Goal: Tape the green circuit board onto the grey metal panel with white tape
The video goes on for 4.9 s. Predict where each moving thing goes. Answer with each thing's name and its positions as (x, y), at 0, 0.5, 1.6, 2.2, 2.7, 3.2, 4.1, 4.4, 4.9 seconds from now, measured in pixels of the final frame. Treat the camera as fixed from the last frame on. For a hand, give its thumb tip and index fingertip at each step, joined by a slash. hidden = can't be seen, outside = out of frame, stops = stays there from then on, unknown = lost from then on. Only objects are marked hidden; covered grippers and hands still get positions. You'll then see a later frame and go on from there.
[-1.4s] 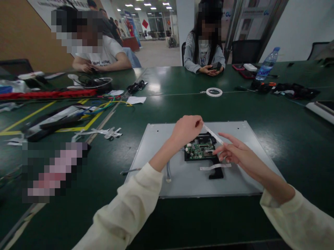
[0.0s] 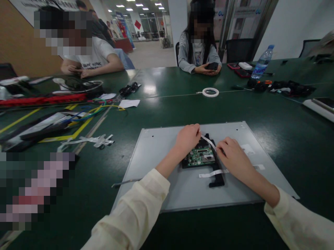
roll of white tape: (210, 92) (210, 92) (210, 92) (210, 92) (210, 92) (210, 92) (207, 92) (209, 96) (201, 114)
left hand: (199, 132)/(198, 134) (199, 131)/(198, 133) (199, 132)/(198, 133) (195, 130)/(198, 128) (200, 134)/(204, 138) (199, 135)/(202, 132) (197, 135)/(200, 135) (197, 135)/(200, 136) (190, 106)/(190, 98)
right hand: (218, 149)/(217, 153) (219, 148)/(219, 153) (217, 149)/(218, 154) (220, 152)/(224, 156) (221, 152)/(224, 156) (221, 153)/(223, 156) (210, 100)/(208, 93) (209, 102)/(209, 100) (214, 119)/(210, 117)

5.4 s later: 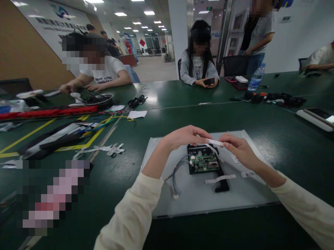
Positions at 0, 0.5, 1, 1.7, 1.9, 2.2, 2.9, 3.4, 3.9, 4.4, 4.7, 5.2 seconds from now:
roll of white tape: (216, 143) (221, 147) (225, 144) (224, 144) (224, 144) (225, 142) (226, 141) (225, 143) (225, 146) (224, 144) (225, 143) (227, 141)
strip of white tape: hidden hidden hidden hidden hidden hidden hidden hidden hidden (209, 142) (207, 140) (216, 136)
left hand: (209, 143)/(214, 142) (214, 145)/(216, 144) (212, 141)/(212, 137) (211, 146)/(220, 149) (207, 150)/(221, 155) (213, 154)/(221, 153) (217, 139)/(210, 148) (218, 133)/(210, 130) (218, 145)/(205, 149) (202, 137)/(194, 144) (196, 137)/(192, 143) (194, 129)/(191, 135)
right hand: (223, 145)/(218, 145) (224, 153)/(217, 154) (224, 154)/(222, 154) (223, 153)/(222, 153) (222, 154)/(222, 153) (222, 152)/(222, 152) (222, 148)/(224, 150) (220, 151)/(223, 153) (221, 151)/(221, 152) (225, 149)/(223, 153) (225, 148)/(222, 150) (225, 147)/(222, 146)

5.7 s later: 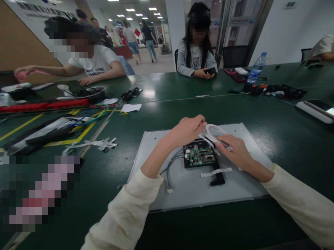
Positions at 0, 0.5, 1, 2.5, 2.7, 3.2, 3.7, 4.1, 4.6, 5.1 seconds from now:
roll of white tape: (218, 136) (218, 137) (219, 139) (221, 132) (221, 132) (225, 129) (224, 129) (221, 125) (220, 110) (221, 111)
strip of white tape: (208, 135) (204, 138) hidden hidden hidden hidden hidden (165, 109) (182, 112) (196, 119)
left hand: (206, 124)/(207, 126) (204, 113)/(202, 133) (211, 142)/(205, 142) (218, 142)/(215, 145) (218, 140)/(215, 146) (220, 138)/(220, 145) (208, 115)/(206, 125) (171, 90)/(176, 97) (189, 100)/(191, 99) (199, 115)/(199, 108)
right hand: (217, 145)/(214, 141) (217, 145)/(215, 142) (215, 147)/(213, 143) (220, 143)/(216, 139) (221, 143)/(216, 139) (224, 140)/(220, 136) (227, 136)/(222, 136) (218, 131)/(215, 131) (207, 115)/(205, 111) (200, 128)/(196, 129)

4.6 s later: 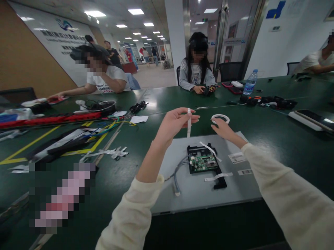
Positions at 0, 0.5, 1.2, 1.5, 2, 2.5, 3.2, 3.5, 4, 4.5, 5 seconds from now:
strip of white tape: (189, 123) (200, 128) (203, 132) (202, 137) (203, 134) (205, 140) (205, 139) (204, 140) (204, 141) (204, 143) (205, 140)
left hand: (194, 113)/(196, 113) (203, 125)/(202, 119) (189, 114)/(190, 122) (208, 129)/(203, 146) (205, 123)/(207, 129) (211, 133)/(210, 139) (201, 119)/(201, 132) (208, 135)/(208, 138) (207, 130)/(209, 134) (204, 128)/(203, 127) (205, 126)/(208, 128)
right hand: (209, 124)/(207, 121) (204, 135)/(201, 137) (210, 142)/(209, 144) (207, 146)/(206, 149) (207, 144)/(201, 142) (207, 146)/(202, 151) (206, 147)/(200, 150) (205, 147)/(199, 150) (202, 148)/(197, 145) (203, 149)/(196, 145) (205, 147)/(198, 141)

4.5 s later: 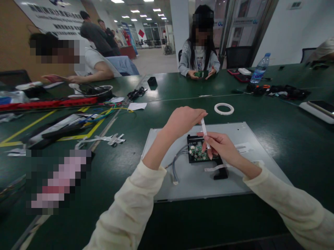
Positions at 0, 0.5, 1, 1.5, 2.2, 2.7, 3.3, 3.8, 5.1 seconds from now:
strip of white tape: (205, 131) (206, 128) (207, 127) (207, 120) (190, 113) (183, 138) (181, 158) (179, 152) (180, 150)
left hand: (206, 115)/(204, 114) (207, 112)/(210, 115) (212, 114)/(216, 114) (209, 111)/(212, 105) (193, 105)/(195, 98) (187, 125)/(190, 123) (181, 143)/(185, 142) (182, 148)/(185, 142) (181, 148)/(183, 134)
right hand: (204, 138)/(196, 134) (206, 136)/(198, 130) (207, 134)/(198, 134) (210, 131)/(200, 129) (211, 133)/(205, 127) (209, 139)/(202, 133) (198, 166)/(188, 160) (187, 191)/(178, 170) (188, 188)/(179, 171)

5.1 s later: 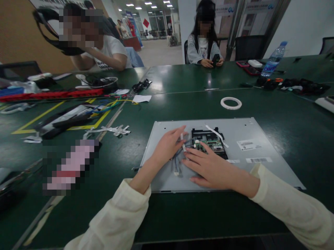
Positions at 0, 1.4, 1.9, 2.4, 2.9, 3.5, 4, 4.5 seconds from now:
grey metal panel with green circuit board: (210, 152) (217, 144) (239, 127) (245, 132) (262, 137) (281, 142) (300, 135) (303, 134)
strip of white tape: (218, 135) (218, 135) (247, 109) (255, 113) (272, 119) (291, 126) hidden hidden
strip of white tape: (183, 143) (190, 133) (213, 115) (217, 119) (234, 119) (252, 119) hidden hidden
left hand: (184, 141)/(187, 127) (167, 131)/(162, 115) (168, 133)/(165, 118) (169, 135)/(168, 121) (175, 140)/(174, 125) (177, 143)/(178, 128) stops
right hand: (191, 180)/(182, 163) (195, 176)/(185, 157) (219, 149)/(209, 133) (223, 157)/(213, 138) unknown

